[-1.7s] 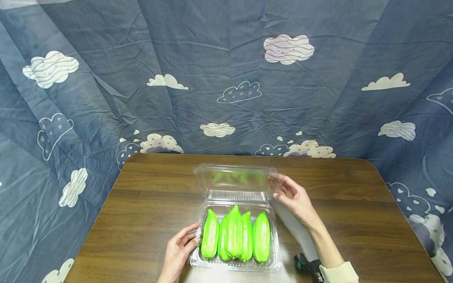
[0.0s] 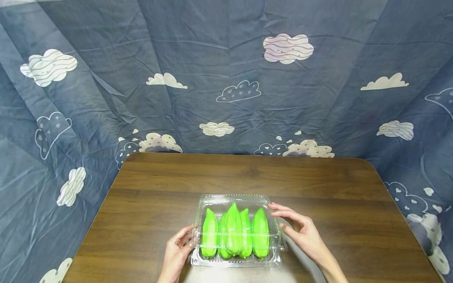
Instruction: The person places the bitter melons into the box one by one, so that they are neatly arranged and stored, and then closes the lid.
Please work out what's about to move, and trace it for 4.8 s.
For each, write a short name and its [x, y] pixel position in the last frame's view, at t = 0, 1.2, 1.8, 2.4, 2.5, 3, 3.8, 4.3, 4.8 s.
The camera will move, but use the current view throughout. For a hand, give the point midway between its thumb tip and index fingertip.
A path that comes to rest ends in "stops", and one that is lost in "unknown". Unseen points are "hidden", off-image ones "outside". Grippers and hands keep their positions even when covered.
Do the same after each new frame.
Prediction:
left hand: [204, 231] [201, 227] [202, 231] [203, 233] [203, 233] [203, 233] [203, 233] [203, 240] [204, 240]
right hand: [282, 219] [276, 228] [276, 229] [277, 229] [278, 228] [283, 237] [279, 245] stops

